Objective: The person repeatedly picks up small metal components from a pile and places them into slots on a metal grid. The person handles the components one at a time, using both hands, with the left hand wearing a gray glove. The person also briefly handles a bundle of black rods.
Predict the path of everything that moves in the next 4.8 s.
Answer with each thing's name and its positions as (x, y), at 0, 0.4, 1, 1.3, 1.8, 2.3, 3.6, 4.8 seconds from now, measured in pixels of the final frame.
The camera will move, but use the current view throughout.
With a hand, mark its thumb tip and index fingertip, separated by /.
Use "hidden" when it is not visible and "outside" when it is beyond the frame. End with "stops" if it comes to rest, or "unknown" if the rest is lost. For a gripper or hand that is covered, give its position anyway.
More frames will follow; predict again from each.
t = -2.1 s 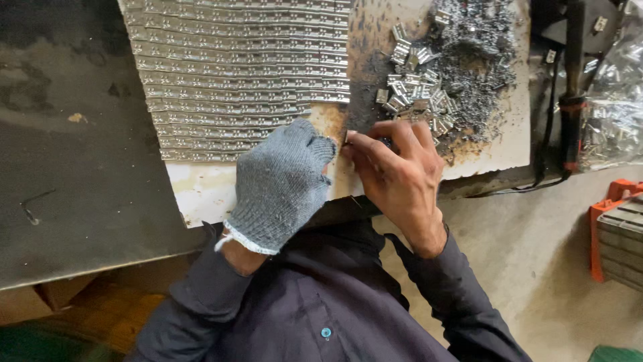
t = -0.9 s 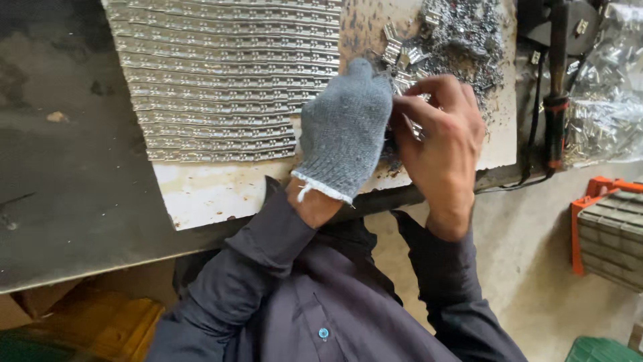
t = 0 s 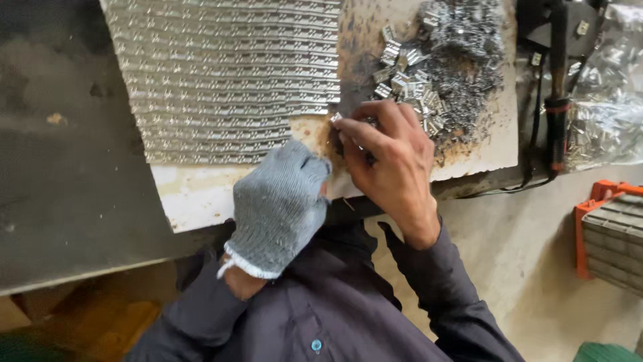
small metal clip: hidden hidden (322, 134) (326, 133) (311, 121) hidden hidden hidden
left hand: (322, 184)/(323, 165) (319, 166)/(319, 148) (311, 142)/(301, 131) (304, 136)/(296, 128) (300, 129)/(290, 122) (370, 117)/(369, 98) (336, 142)/(328, 136) (319, 182)/(320, 171)
right hand: (346, 134)/(340, 120) (350, 125)/(349, 109) (333, 144)/(325, 132) (326, 145)/(331, 127) (323, 134)/(319, 115) (398, 115)/(404, 100) (350, 133)/(354, 113) (362, 170)/(349, 148)

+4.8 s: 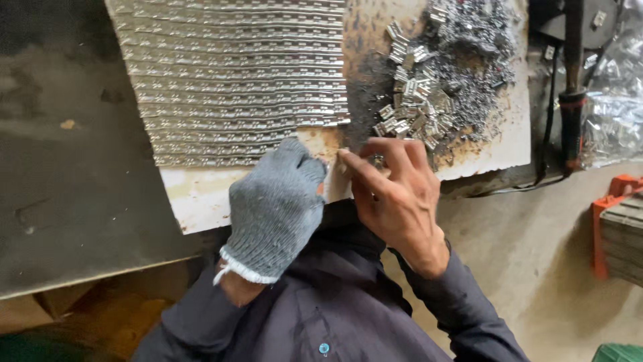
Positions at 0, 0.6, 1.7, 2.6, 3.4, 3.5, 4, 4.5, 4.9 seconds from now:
small metal clip: (343, 152) (322, 133) hidden hidden hidden hidden hidden hidden hidden
small metal clip: hidden hidden (411, 146) (350, 128) hidden hidden hidden hidden hidden
left hand: (315, 183)/(316, 172) (317, 149)/(307, 141) (384, 143)/(390, 127) (342, 158)/(341, 146) (402, 90)/(405, 79) (406, 88)/(408, 80) (402, 102)/(405, 97) (318, 194)/(312, 188) (316, 200)/(321, 177)
right hand: (359, 171)/(344, 149) (328, 147)/(331, 126) (410, 149)/(414, 143) (364, 150)/(354, 129) (400, 162)/(406, 151) (408, 166)/(415, 156) (406, 163)/(411, 157) (369, 180)/(360, 166) (355, 180)/(347, 164)

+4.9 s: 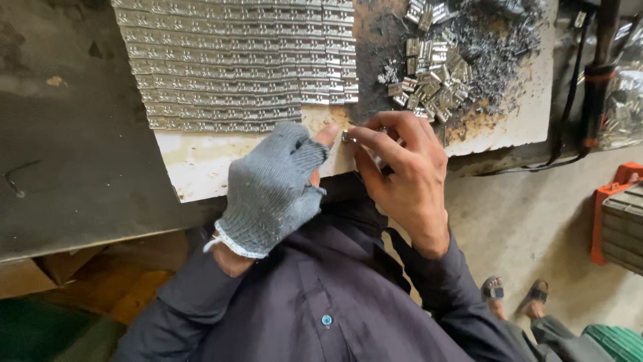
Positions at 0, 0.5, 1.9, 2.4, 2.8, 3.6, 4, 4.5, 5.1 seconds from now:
small metal clip: (347, 136) (324, 124) hidden hidden hidden hidden hidden hidden hidden
small metal clip: hidden hidden (370, 130) (367, 109) (367, 109) hidden hidden hidden hidden
small metal clip: hidden hidden hidden hidden hidden hidden (393, 151) (323, 159) hidden
left hand: (319, 168)/(325, 142) (316, 138)/(312, 119) (348, 160)/(344, 149) (355, 135)/(355, 104) (350, 129)/(354, 100) (425, 104)/(437, 88) (385, 154)/(382, 147) (315, 168)/(312, 162) (332, 157)/(313, 140)
right hand: (361, 149)/(354, 131) (338, 131)/(332, 114) (382, 145)/(378, 127) (377, 118)/(379, 99) (381, 120)/(388, 99) (449, 123)/(460, 104) (417, 135)/(432, 133) (367, 162)/(360, 148) (355, 153)/(350, 140)

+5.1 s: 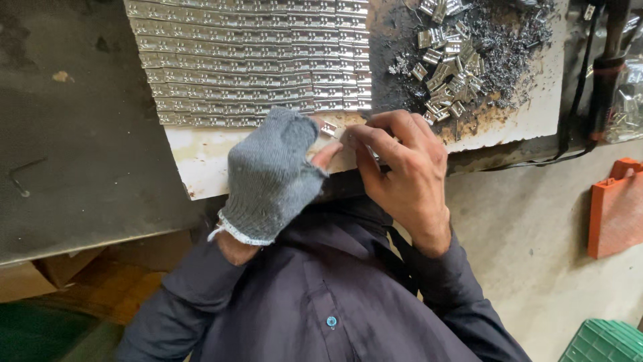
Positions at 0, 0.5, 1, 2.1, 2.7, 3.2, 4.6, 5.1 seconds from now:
small metal clip: hidden hidden hidden hidden hidden (370, 161) (187, 149) (185, 145)
small metal clip: hidden hidden hidden hidden hidden (450, 113) hidden (199, 142)
left hand: (335, 146)/(316, 128) (317, 133)/(315, 113) (370, 158)/(366, 154) (361, 129)/(360, 107) (449, 106)/(446, 97) (363, 172)/(357, 155) (189, 159)/(171, 146) (286, 179)/(281, 155)
right hand: (359, 142)/(353, 129) (345, 124)/(351, 96) (403, 150)/(405, 135) (382, 124)/(383, 101) (458, 122)/(469, 101) (443, 117)/(451, 103) (220, 165)/(200, 153) (451, 104)/(456, 88)

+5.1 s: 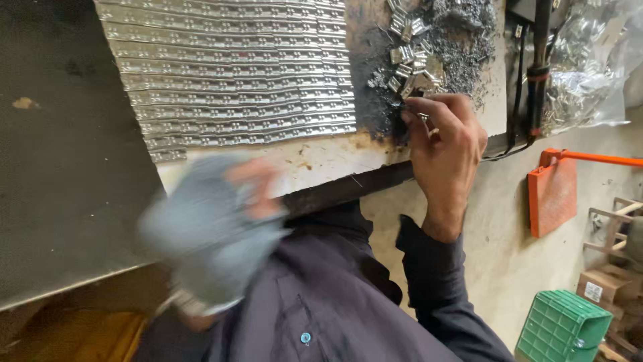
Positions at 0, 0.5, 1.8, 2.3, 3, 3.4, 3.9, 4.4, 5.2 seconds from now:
small metal clip: hidden hidden (230, 193) (202, 169) (197, 157) (197, 157) hidden hidden hidden
small metal clip: hidden (414, 112) (271, 180) (221, 164) (212, 159) stops
small metal clip: hidden hidden hidden hidden hidden hidden (209, 197) (166, 182) (166, 176)
small metal clip: hidden hidden hidden hidden hidden (403, 142) (233, 178) (184, 179) (182, 173)
left hand: (275, 187)/(270, 165) (387, 83)/(387, 82) (222, 207)/(219, 199) (202, 182)/(191, 166) (376, 146)/(376, 130) (391, 144)/(391, 130) (204, 213)/(198, 199) (156, 191)/(143, 180) (230, 203)/(216, 197)
right hand: (409, 113)/(412, 99) (421, 114)/(423, 102) (287, 189)/(273, 184) (240, 180)/(222, 167) (388, 156)/(391, 147) (411, 144)/(412, 139) (248, 196)/(231, 179) (197, 186)/(178, 183) (371, 145)/(370, 128)

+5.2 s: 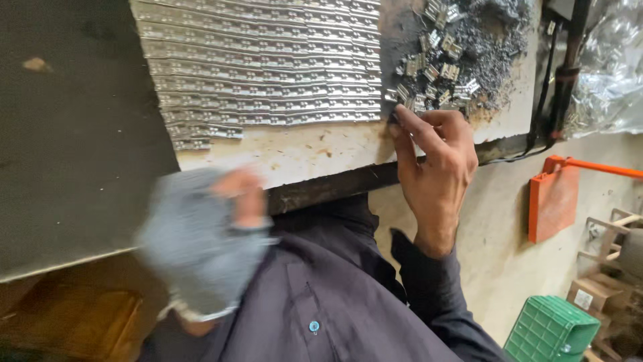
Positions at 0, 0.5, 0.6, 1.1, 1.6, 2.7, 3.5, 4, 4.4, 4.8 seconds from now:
small metal clip: hidden hidden hidden (243, 163) (210, 142) (223, 140) (223, 140) hidden hidden hidden
small metal clip: hidden hidden (432, 119) (257, 157) (226, 142) (239, 140) (239, 140) hidden hidden hidden
small metal clip: hidden hidden hidden hidden hidden (291, 188) (209, 178) (190, 166) (182, 152) (182, 152)
small metal clip: hidden hidden hidden hidden hidden (327, 173) (224, 172) (201, 165) (201, 151) (201, 151)
left hand: (253, 173)/(239, 165) (393, 94)/(397, 85) (397, 142)/(404, 121) (231, 184)/(229, 167) (208, 153)/(202, 138) (277, 196)/(286, 182) (209, 183)/(198, 179) (195, 180)/(187, 164) (189, 157)/(163, 140) (191, 183)/(170, 171)
right hand: (400, 128)/(403, 109) (442, 135)/(446, 120) (439, 138)/(442, 123) (279, 168)/(257, 156) (250, 160)/(238, 145) (334, 174)/(341, 160) (252, 176)/(236, 169) (235, 169)/(216, 160) (218, 155)/(210, 132) (416, 97)/(425, 81)

